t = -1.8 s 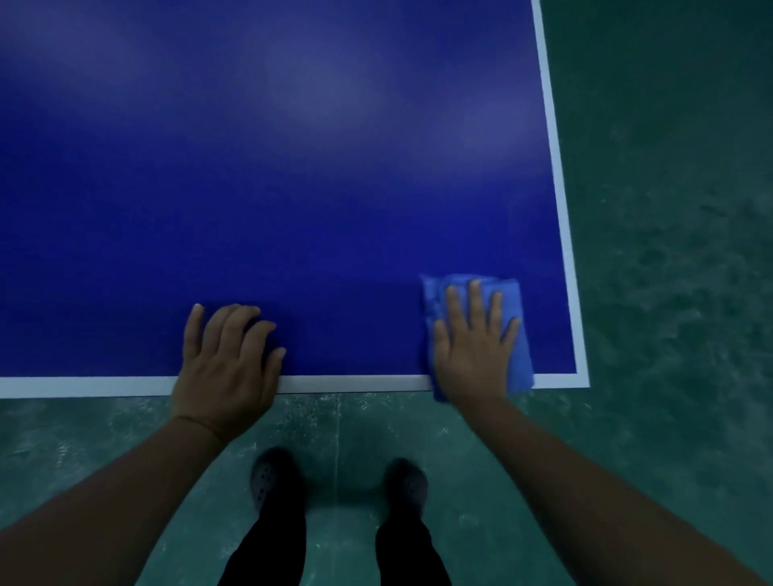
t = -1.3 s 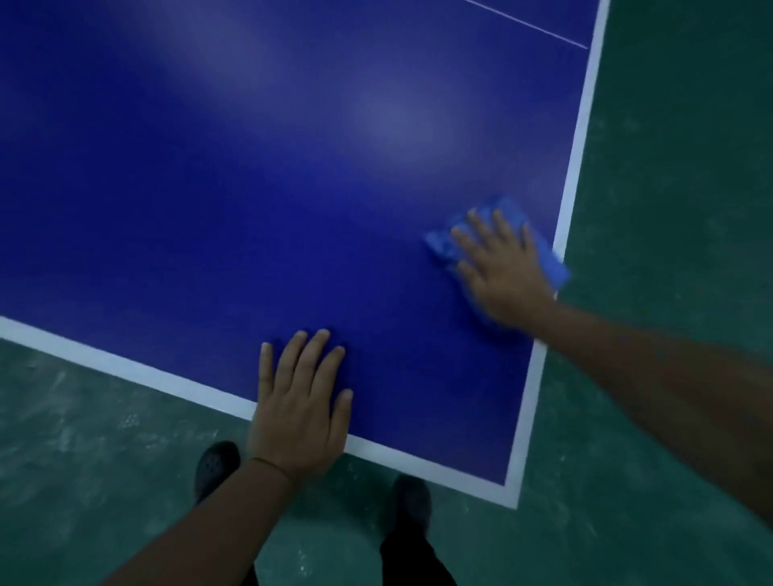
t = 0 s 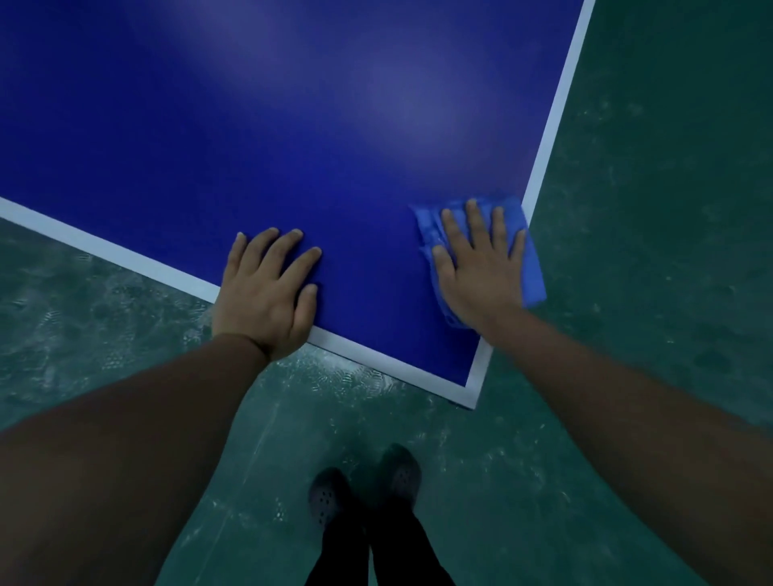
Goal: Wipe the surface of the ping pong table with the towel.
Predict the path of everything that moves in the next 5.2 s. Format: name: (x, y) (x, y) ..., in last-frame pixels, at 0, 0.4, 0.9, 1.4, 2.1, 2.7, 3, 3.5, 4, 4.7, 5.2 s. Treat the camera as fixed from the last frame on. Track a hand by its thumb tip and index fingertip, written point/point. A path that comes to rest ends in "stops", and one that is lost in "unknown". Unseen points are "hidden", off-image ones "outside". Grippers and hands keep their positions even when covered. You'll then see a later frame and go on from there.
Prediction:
folded blue towel: (479, 260) (465, 265) (456, 226) (506, 120) (476, 188) (485, 186) (540, 79) (550, 26) (551, 24) (433, 18) outside
left hand: (311, 284)/(306, 252) (310, 283)/(307, 252) (334, 310)/(290, 295) (367, 302)/(313, 304) (368, 305)/(316, 304) (386, 296)/(340, 285) (408, 276)/(361, 268) (457, 147)/(415, 139) (455, 141)/(416, 152) (448, 135)/(408, 139) (450, 132)/(410, 132)
right hand: (439, 245)/(450, 207) (423, 271)/(416, 236) (419, 241)/(398, 207) (469, 122)/(465, 91) (443, 205)/(423, 171) (455, 210)/(428, 179) (506, 85)/(497, 55) (515, 26)/outside (517, 27)/outside (404, 27)/(385, 2) outside

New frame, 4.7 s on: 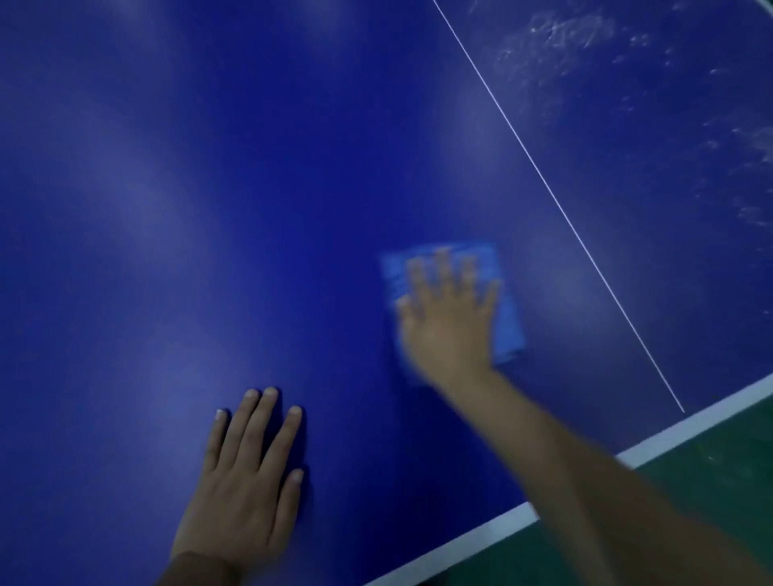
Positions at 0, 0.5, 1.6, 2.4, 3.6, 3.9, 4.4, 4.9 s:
folded blue towel: (452, 311) (418, 222) (542, 453) (648, 319) (604, 261) (599, 241) (635, 171) (704, 210)
left hand: (300, 458)/(291, 408) (300, 459)/(291, 406) (295, 466)/(288, 407) (532, 444)/(483, 406) (605, 418)/(545, 385) (599, 421)/(545, 386) (600, 420)/(543, 388) (606, 416)/(543, 386)
right hand: (409, 297)/(420, 261) (375, 222)/(379, 188) (493, 457)/(490, 404) (604, 311)/(605, 271) (583, 277)/(551, 244) (565, 241)/(555, 205) (602, 164)/(605, 137) (666, 212)/(664, 179)

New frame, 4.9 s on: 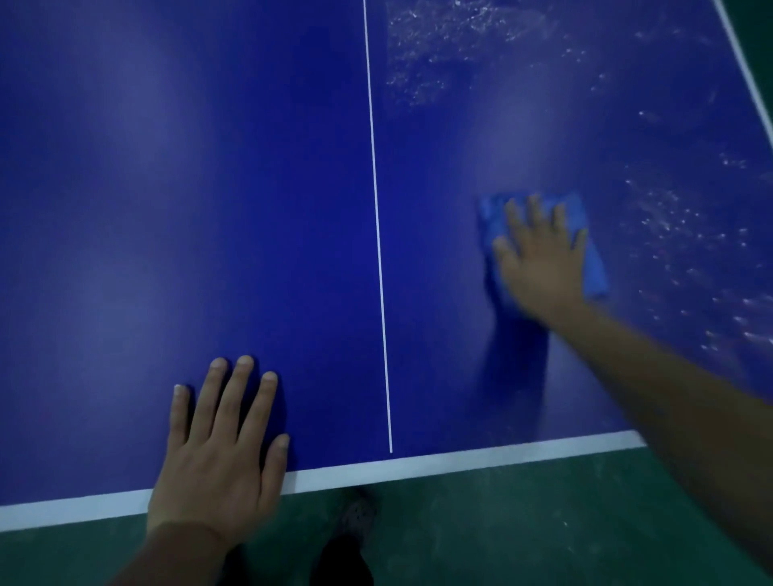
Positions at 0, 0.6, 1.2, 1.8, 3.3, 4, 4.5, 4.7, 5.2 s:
folded blue towel: (542, 251) (437, 345) (468, 386) (426, 373) (339, 119) (573, 79) (562, 83) (594, 126) (622, 161)
left hand: (282, 428)/(258, 378) (279, 434)/(259, 376) (279, 436)/(259, 375) (281, 439)/(263, 379) (320, 225)/(300, 187) (326, 226)/(308, 198) (325, 226)/(304, 197) (325, 227)/(304, 199) (328, 221)/(299, 192)
right hand: (502, 241)/(517, 206) (391, 340)/(403, 293) (423, 396)/(422, 347) (383, 398)/(374, 349) (294, 108)/(295, 77) (541, 64)/(552, 48) (527, 78)/(533, 52) (556, 125)/(559, 102) (583, 159)/(583, 134)

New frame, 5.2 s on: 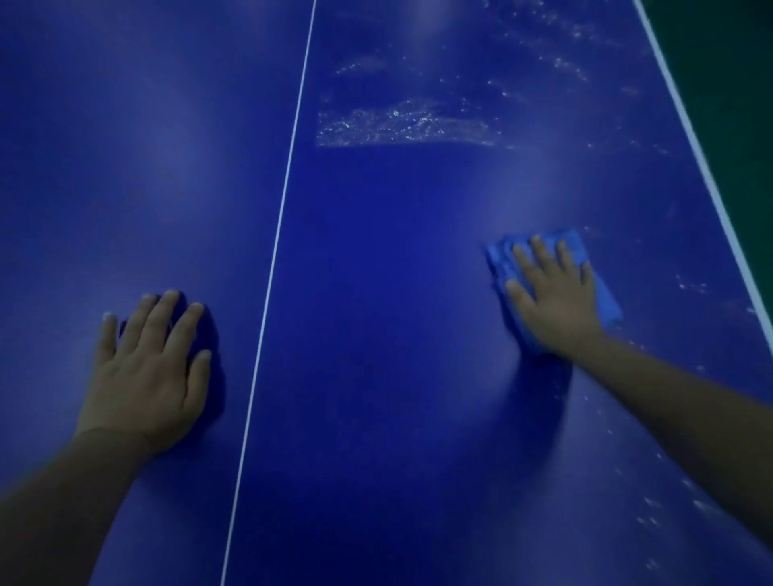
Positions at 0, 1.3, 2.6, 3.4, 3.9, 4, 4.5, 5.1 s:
folded blue towel: (553, 288) (659, 575) (762, 559) outside outside outside outside outside
left hand: (200, 349)/(184, 309) outside/(279, 518) outside/(496, 562) outside/(456, 534) outside/(441, 526) outside/(453, 529) outside/(445, 526) outside/(499, 561)
right hand: (509, 284)/(518, 251) (611, 543)/(627, 492) (718, 528)/(718, 481) (767, 485)/outside (761, 579)/(754, 521) (754, 562)/(742, 503) (756, 475)/(753, 426) outside

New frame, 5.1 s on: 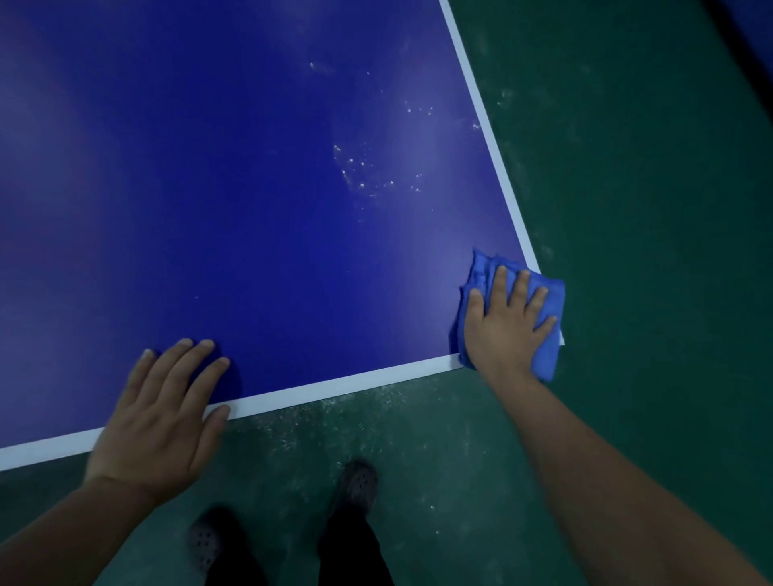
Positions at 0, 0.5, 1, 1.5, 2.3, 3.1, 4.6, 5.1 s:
folded blue towel: (512, 317) (473, 324) (378, 325) (407, 306) (324, 237) (353, 200) (442, 107) (462, 279)
left hand: (225, 400)/(211, 357) (42, 404)/(20, 365) (36, 412)/(20, 369) (32, 413)/(24, 368) (236, 323)/(207, 294) (232, 316)/(212, 298) (240, 319)/(207, 299) (238, 323)/(207, 297)
right hand: (477, 294)/(504, 270) (440, 294)/(471, 275) (339, 303)/(372, 272) (368, 286)/(395, 258) (296, 263)/(273, 233) (309, 201)/(316, 170) (407, 102)/(414, 79) (428, 288)/(424, 252)

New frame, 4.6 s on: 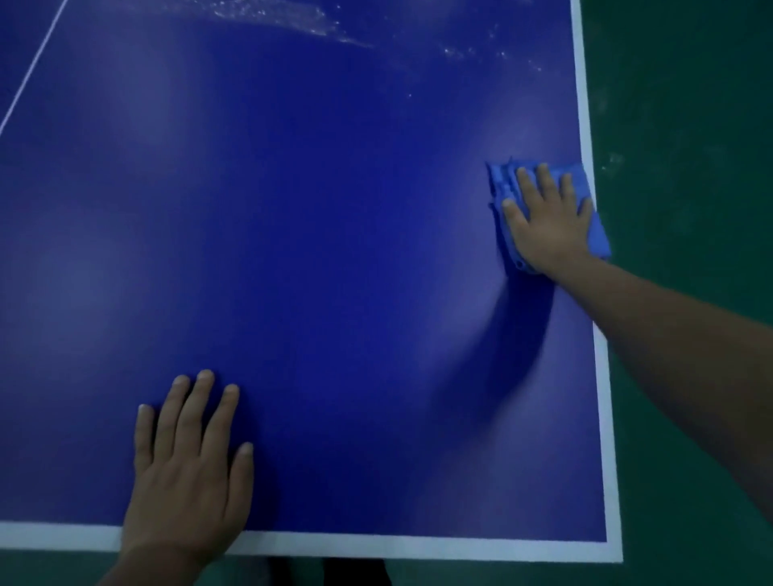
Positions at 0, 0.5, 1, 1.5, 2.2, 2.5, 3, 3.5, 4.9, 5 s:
folded blue towel: (547, 215) (516, 446) (526, 399) (559, 419) (580, 468) (583, 268) (569, 258) (565, 224) (543, 111) (517, 166)
left hand: (246, 436)/(223, 389) (242, 441)/(223, 388) (243, 442)/(223, 386) (344, 469)/(301, 431) (449, 436)/(404, 396) (446, 437)/(402, 396) (448, 438)/(404, 395) (452, 435)/(404, 398) (489, 282)/(434, 282) (490, 282)/(435, 282)
right hand: (507, 202)/(523, 174) (471, 444)/(478, 392) (474, 379)/(492, 337) (512, 425)/(504, 374) (582, 523)/(539, 491) (549, 276)/(542, 236) (533, 263)/(530, 222) (527, 232)/(522, 192) (511, 122)/(496, 90) (509, 198)/(475, 178)

